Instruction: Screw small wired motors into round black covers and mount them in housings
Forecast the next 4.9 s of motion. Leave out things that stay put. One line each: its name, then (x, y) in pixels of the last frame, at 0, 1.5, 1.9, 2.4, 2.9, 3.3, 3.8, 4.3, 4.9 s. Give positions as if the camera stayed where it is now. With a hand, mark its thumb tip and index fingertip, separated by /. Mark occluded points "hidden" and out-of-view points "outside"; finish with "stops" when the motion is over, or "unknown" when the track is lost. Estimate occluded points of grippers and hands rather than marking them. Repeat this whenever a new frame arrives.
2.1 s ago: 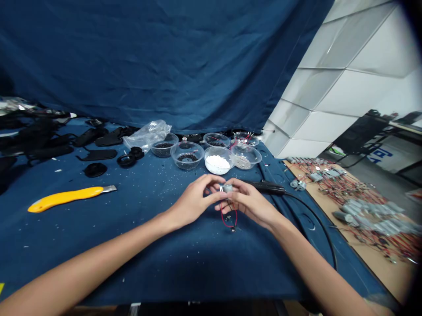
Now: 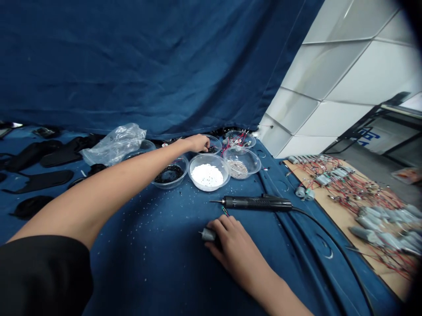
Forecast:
small silver motor with red and black wires: (209, 234) (192, 244) (200, 240) (199, 238) (197, 244) (197, 242) (193, 248) (189, 255) (199, 238)
round black plastic cover: hidden (126, 223) (176, 233) (186, 232) (185, 236) (186, 235) (186, 237) (185, 245) (190, 231)
left hand: (207, 151)/(209, 150) (116, 211)/(142, 206) (172, 219)/(189, 214) (180, 223)/(191, 211) (178, 228)/(189, 214) (180, 226)/(191, 214) (181, 221)/(194, 214) (181, 217)/(192, 215) (201, 252)/(196, 217)
right hand: (210, 242)/(209, 232) (192, 256)/(189, 238) (201, 251)/(196, 230) (199, 250)/(196, 230) (196, 256)/(196, 242) (194, 256)/(196, 240) (202, 243)/(199, 241) (191, 275)/(187, 226) (200, 253)/(202, 219)

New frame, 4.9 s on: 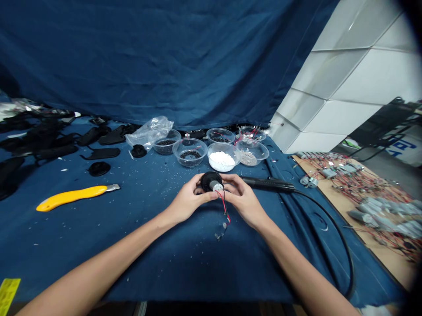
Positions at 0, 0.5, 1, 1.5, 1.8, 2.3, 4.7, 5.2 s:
small silver motor with red and black wires: (217, 187) (217, 187) (215, 191) (215, 192) (213, 190) (232, 184) (229, 197) (229, 199)
round black plastic cover: (211, 182) (211, 182) (211, 185) (212, 186) (207, 184) (173, 172) (164, 183) (164, 183)
left hand: (219, 193)/(214, 177) (217, 192)/(212, 175) (217, 198)/(214, 177) (216, 198)/(215, 178) (214, 197)/(212, 177) (176, 174)/(175, 163) unknown
right hand: (219, 192)/(219, 178) (219, 195)/(219, 177) (218, 194)/(217, 177) (218, 193)/(218, 178) (216, 191)/(214, 186) (235, 188)/(231, 183) (228, 201)/(225, 195) (228, 201)/(225, 195)

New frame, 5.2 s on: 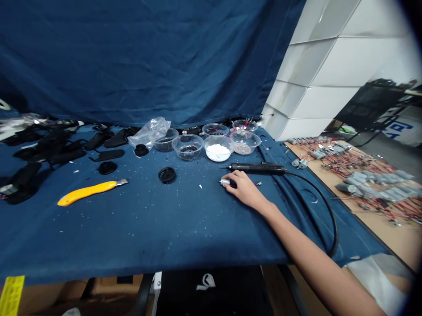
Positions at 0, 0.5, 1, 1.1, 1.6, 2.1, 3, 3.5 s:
small silver motor with red and black wires: (226, 183) (226, 180) (224, 180) (223, 180) (217, 184) (215, 184) stops

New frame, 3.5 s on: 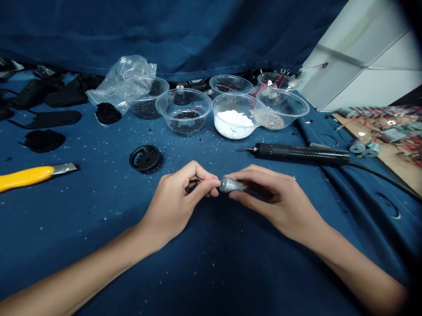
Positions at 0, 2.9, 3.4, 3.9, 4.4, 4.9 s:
small silver motor with red and black wires: (231, 184) (228, 186) (228, 186) (232, 194) (236, 181) (256, 162)
right hand: (234, 194)/(226, 185) (248, 176)/(240, 165) (248, 177)/(240, 165) (257, 194)/(242, 190) (237, 179)/(223, 198) (271, 144)/(247, 155)

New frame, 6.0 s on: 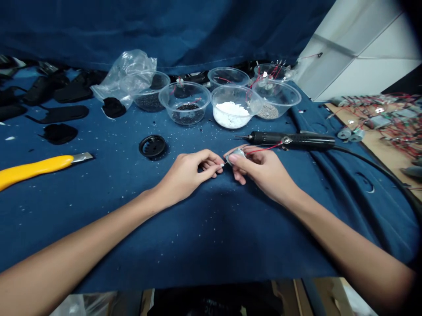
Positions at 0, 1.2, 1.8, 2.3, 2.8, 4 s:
small silver motor with red and black wires: (235, 156) (231, 160) (230, 160) (228, 160) (225, 161) (234, 154)
left hand: (220, 169)/(223, 166) (218, 170)/(219, 169) (217, 171)/(218, 170) (217, 170)/(217, 170) (215, 172)/(216, 170) (179, 146)/(170, 135)
right hand: (230, 157)/(227, 163) (220, 166)/(226, 170) (218, 168)/(232, 172) (216, 169)/(229, 171) (216, 170)/(222, 169) (227, 153)/(230, 161)

